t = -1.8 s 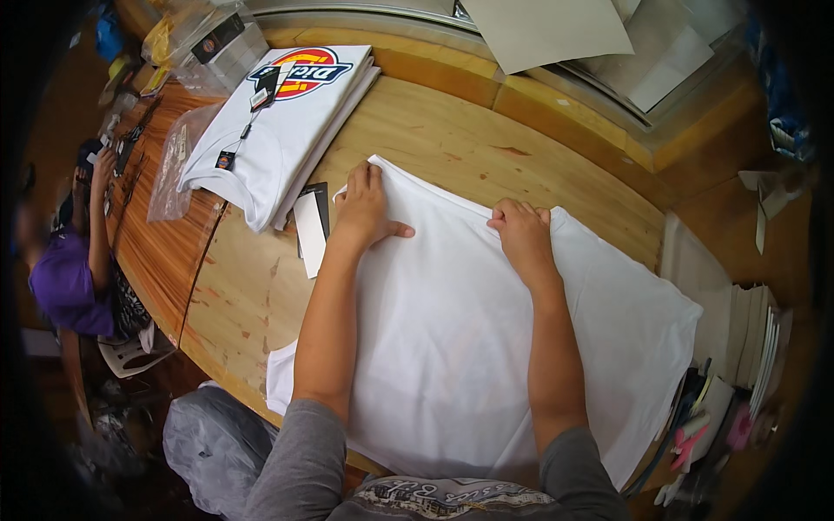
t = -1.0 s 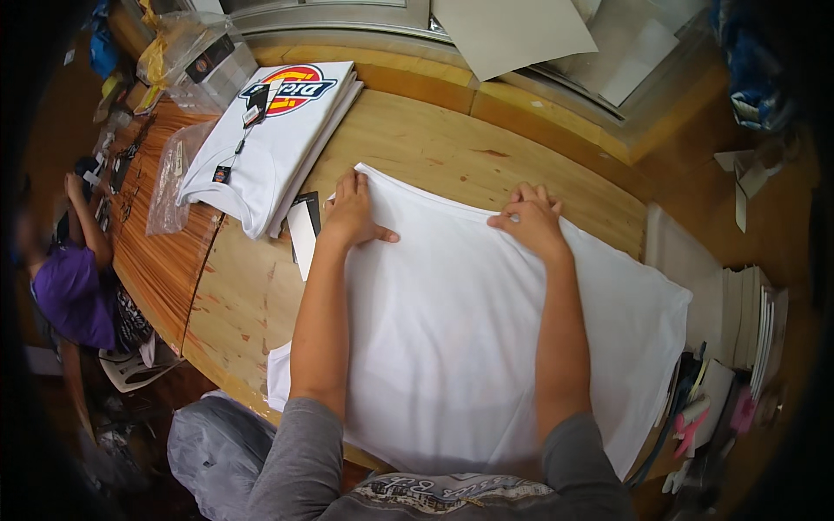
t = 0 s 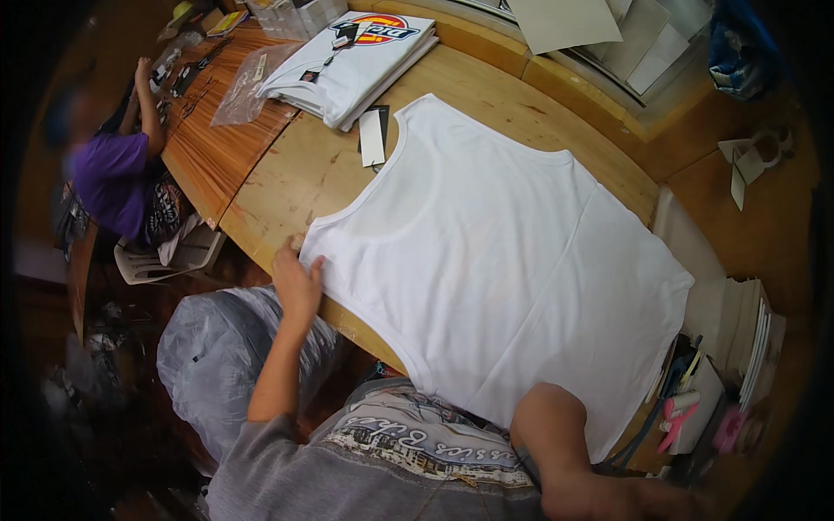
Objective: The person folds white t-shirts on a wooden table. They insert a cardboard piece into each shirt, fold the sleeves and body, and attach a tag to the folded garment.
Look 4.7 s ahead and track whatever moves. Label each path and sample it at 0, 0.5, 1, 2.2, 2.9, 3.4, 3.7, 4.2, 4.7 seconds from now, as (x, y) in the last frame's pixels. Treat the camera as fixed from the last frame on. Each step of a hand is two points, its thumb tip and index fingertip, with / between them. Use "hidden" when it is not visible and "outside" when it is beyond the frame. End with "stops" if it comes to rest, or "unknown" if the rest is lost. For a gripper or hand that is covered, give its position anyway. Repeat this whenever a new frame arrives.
white sleeveless Dickies shirt: (489, 274) (510, 275) (544, 338) stops
brown cardboard sheet: hidden hidden hidden hidden (599, 282) (481, 251) (455, 237) (450, 232) (448, 232)
left hand: (313, 259)/(292, 236) (328, 252)/(320, 222) (330, 239)/(322, 212) (374, 294)/(364, 267) (604, 333)/(597, 297) (389, 240)/(378, 201) (390, 228)/(380, 194) (453, 256)/(447, 225) unknown

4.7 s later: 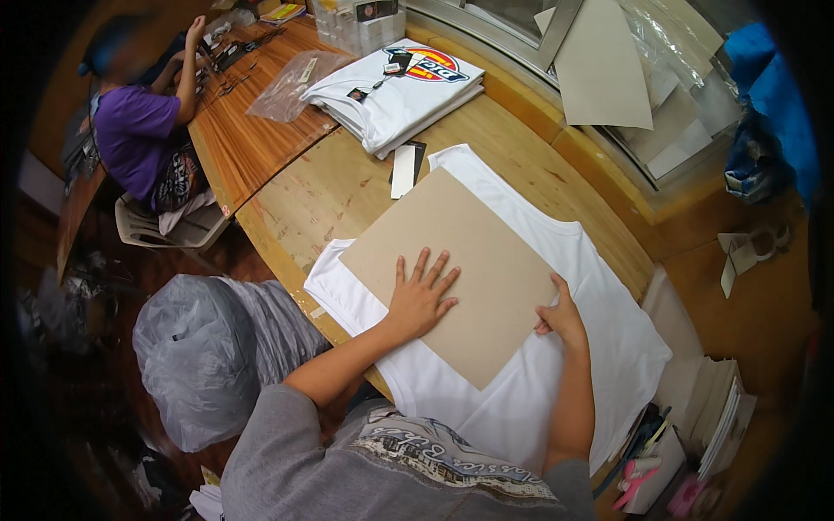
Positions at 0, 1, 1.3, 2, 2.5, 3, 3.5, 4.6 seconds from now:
white sleeveless Dickies shirt: (521, 384) (525, 351) (509, 348) (502, 353) (499, 351) (494, 353) hidden (503, 358)
small hanging mirror with flip cover: (736, 257) (736, 257) (736, 257) (736, 257) (735, 253) (738, 265) (739, 267) (738, 276)
right hand: (540, 310)/(556, 277) (522, 305)/(518, 296) (618, 335)/(616, 334) (693, 306)/(716, 293) (733, 260)/(730, 257) (737, 264)/(735, 262) (737, 266)/(736, 263) (589, 407)/(595, 397)

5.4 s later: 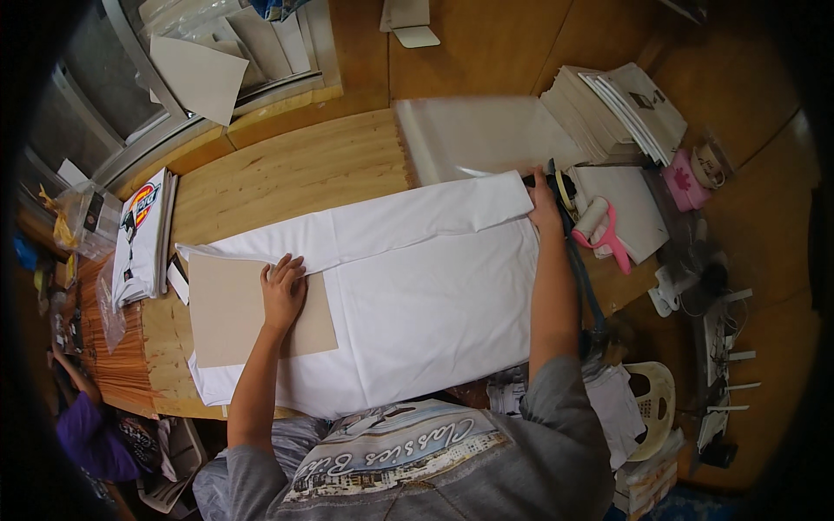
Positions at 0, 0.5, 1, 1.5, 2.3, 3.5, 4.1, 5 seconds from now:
white sleeveless Dickies shirt: (378, 300) (378, 300) (374, 301) (383, 310) (374, 267) (319, 271) (320, 268) (328, 275)
brown cardboard sheet: (254, 309) (257, 308) (255, 310) (221, 315) stops
left hand: (302, 277)/(302, 273) (302, 277)/(304, 271) (306, 299)/(303, 279) (318, 413)/(330, 405) (299, 279)/(293, 274) (248, 387)/(239, 341) (190, 363)/(181, 367) (191, 337)/(184, 344)
right hand: (526, 173)/(525, 169) (510, 194)/(512, 168) (519, 215)/(523, 196) (567, 354)/(569, 347) (527, 226)/(534, 215) (314, 314)/(305, 279) (318, 311)/(307, 277) (310, 316)/(302, 281)

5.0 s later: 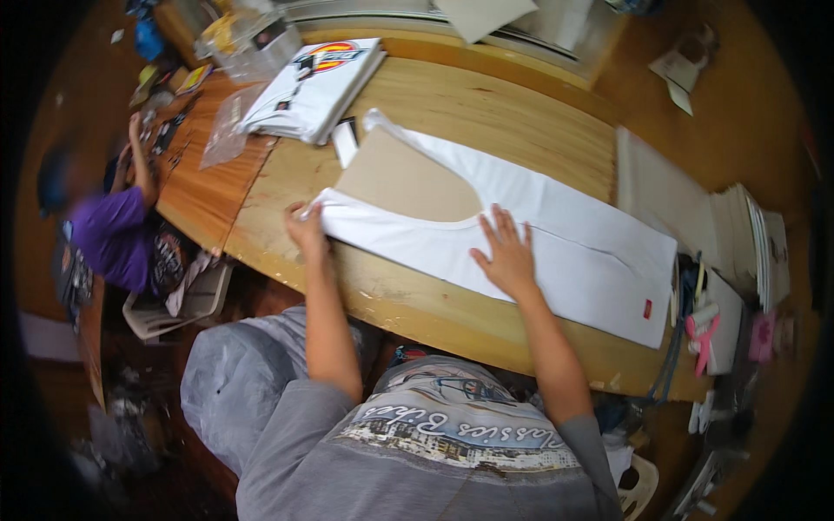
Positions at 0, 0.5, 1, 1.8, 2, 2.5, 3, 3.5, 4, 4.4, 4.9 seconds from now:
white sleeveless Dickies shirt: (508, 228) (505, 251) (525, 255) (527, 255) (522, 257) (503, 257) (517, 280) (463, 254) (458, 252) (453, 217) (444, 196)
left hand: (317, 203)/(302, 205) (442, 255)/(444, 219) (623, 287)/(617, 282) (621, 312)/(632, 275) (617, 326)/(622, 288) (602, 361)/(612, 348) (660, 346)/(669, 336) (373, 254)/(372, 254) (366, 258)/(354, 264) (358, 202)/(346, 194) (366, 263)/(364, 254)
right hand: (471, 253)/(483, 219) (544, 273)/(570, 251) (629, 330)/(637, 329) (601, 353)/(601, 336) (629, 291)/(629, 274) (634, 259)/(627, 243) (688, 260)/(685, 262) (450, 150)/(454, 152) (444, 161)/(451, 149) (470, 107)/(473, 92) (555, 244)/(544, 239)

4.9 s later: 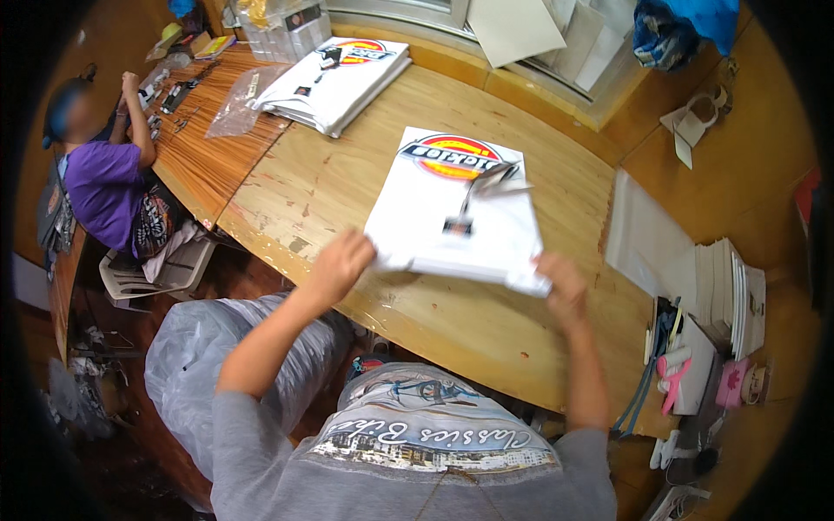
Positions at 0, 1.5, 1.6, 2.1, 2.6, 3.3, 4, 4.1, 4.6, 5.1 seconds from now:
white sleeveless Dickies shirt: (456, 208) (451, 255) stops
black and white hang tags: (495, 180) (495, 180) (495, 180) (497, 225) (466, 222) (466, 213) (496, 218) (502, 219) (515, 237) (507, 223)
left hand: (368, 259)/(369, 250) (379, 302)/(373, 273) (412, 276)/(408, 253) (482, 255)/(471, 218) (470, 235)/(469, 218) (475, 211)/(476, 209) (467, 201)/(467, 202) (474, 218)/(469, 211) (492, 232)/(491, 223) (485, 250)/(487, 233)
right hand: (550, 272)/(541, 266) (525, 316)/(535, 296) (527, 293)/(532, 276) (498, 354)/(507, 329) (494, 248)/(488, 233) (479, 220)/(477, 200) (493, 231)/(499, 212) (497, 231)/(503, 213) (510, 230)/(508, 222) (499, 225)/(506, 216)

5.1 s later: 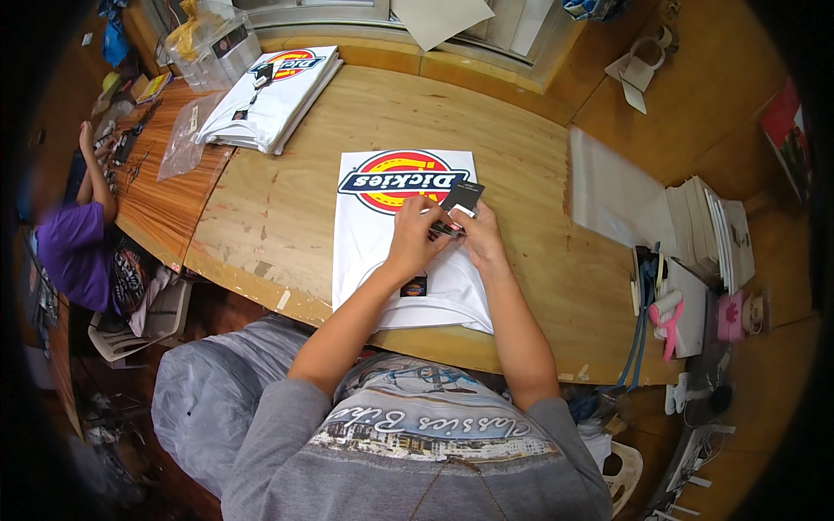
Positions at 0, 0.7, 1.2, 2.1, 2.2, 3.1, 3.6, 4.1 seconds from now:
white sleeveless Dickies shirt: (407, 241) (407, 241) (407, 241) (411, 243) (412, 243) (272, 124) (266, 97) (268, 94)
black and white hang tags: (457, 204) (443, 195) (421, 185) (406, 200) stops
left hand: (443, 236)/(440, 218) (423, 211)/(416, 199) (422, 207)/(407, 188) (357, 328)/(314, 290) (360, 329)/(318, 290) (208, 219)/(206, 203) (209, 153)/(212, 138) (209, 136)/(208, 142)
right hand: (451, 207)/(458, 196) (446, 201)/(456, 189) (441, 215)/(450, 197) (481, 316)/(495, 293) (482, 311)/(496, 290) (363, 202)/(372, 162) (278, 135)/(291, 122) (296, 146)/(314, 138)

